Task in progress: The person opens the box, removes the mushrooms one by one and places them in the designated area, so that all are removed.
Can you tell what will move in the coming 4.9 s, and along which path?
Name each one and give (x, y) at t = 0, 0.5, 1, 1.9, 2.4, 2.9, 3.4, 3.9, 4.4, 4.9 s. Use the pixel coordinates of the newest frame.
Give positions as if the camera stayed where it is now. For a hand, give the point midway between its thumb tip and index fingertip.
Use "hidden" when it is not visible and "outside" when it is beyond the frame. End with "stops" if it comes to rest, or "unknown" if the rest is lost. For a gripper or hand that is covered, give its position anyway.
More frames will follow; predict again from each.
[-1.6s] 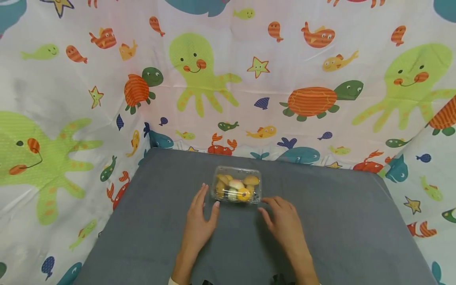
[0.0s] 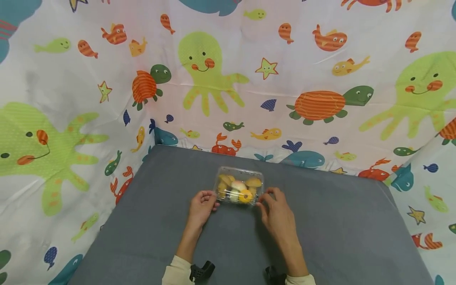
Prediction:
right hand: (259, 203) (259, 201) (262, 193) (267, 171) (268, 165) (268, 161) (267, 162) (266, 163) stops

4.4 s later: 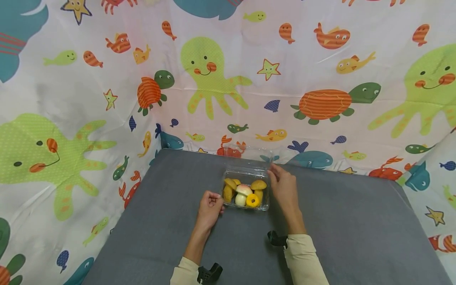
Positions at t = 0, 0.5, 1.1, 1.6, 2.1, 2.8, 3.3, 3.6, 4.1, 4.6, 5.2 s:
right hand: (270, 167) (271, 167) (271, 168) (271, 168) (270, 170) (270, 173) (270, 175) (269, 177) (270, 178) (272, 180) (279, 182)

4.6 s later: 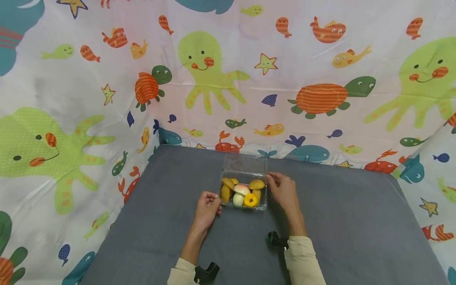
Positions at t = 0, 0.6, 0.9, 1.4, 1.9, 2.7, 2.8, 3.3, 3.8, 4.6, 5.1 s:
yellow-brown toy mushroom: (256, 190) (256, 190) (256, 190) (256, 190) (256, 190) (256, 190) (256, 190) (255, 189) (258, 188) (265, 184) (272, 181)
right hand: (269, 174) (277, 176) (279, 176) (276, 182) (273, 185) (259, 184) (258, 185) (258, 185) (261, 180) (269, 175) (276, 172)

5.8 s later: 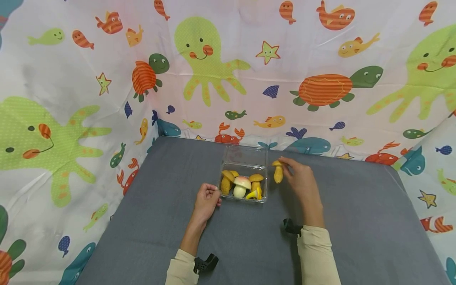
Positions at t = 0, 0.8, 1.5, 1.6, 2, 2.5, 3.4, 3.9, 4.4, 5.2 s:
right hand: (282, 163) (282, 165) (282, 166) (282, 166) (283, 168) (284, 169) (281, 165) (278, 165) (271, 168) (249, 175)

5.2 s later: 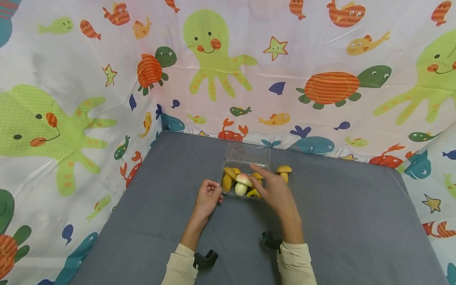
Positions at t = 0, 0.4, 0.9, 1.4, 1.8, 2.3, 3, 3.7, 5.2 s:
yellow-brown toy mushroom: (228, 179) (228, 179) (228, 179) (228, 179) (227, 179) (228, 179) (231, 177) (241, 176) (275, 174)
right hand: (252, 172) (240, 173) (233, 174) (230, 172) (229, 171) (230, 169) (236, 166) (244, 165) (279, 162)

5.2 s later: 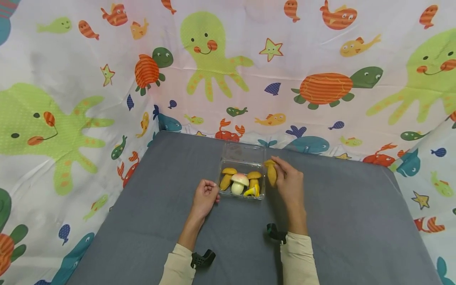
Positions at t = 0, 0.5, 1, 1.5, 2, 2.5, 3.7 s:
yellow-brown toy mushroom: (271, 173) (286, 172) (294, 171) (296, 173) (296, 173) (295, 175) (295, 177)
right hand: (275, 161) (291, 161) (299, 161) (301, 162) (301, 164) (300, 166) (301, 168)

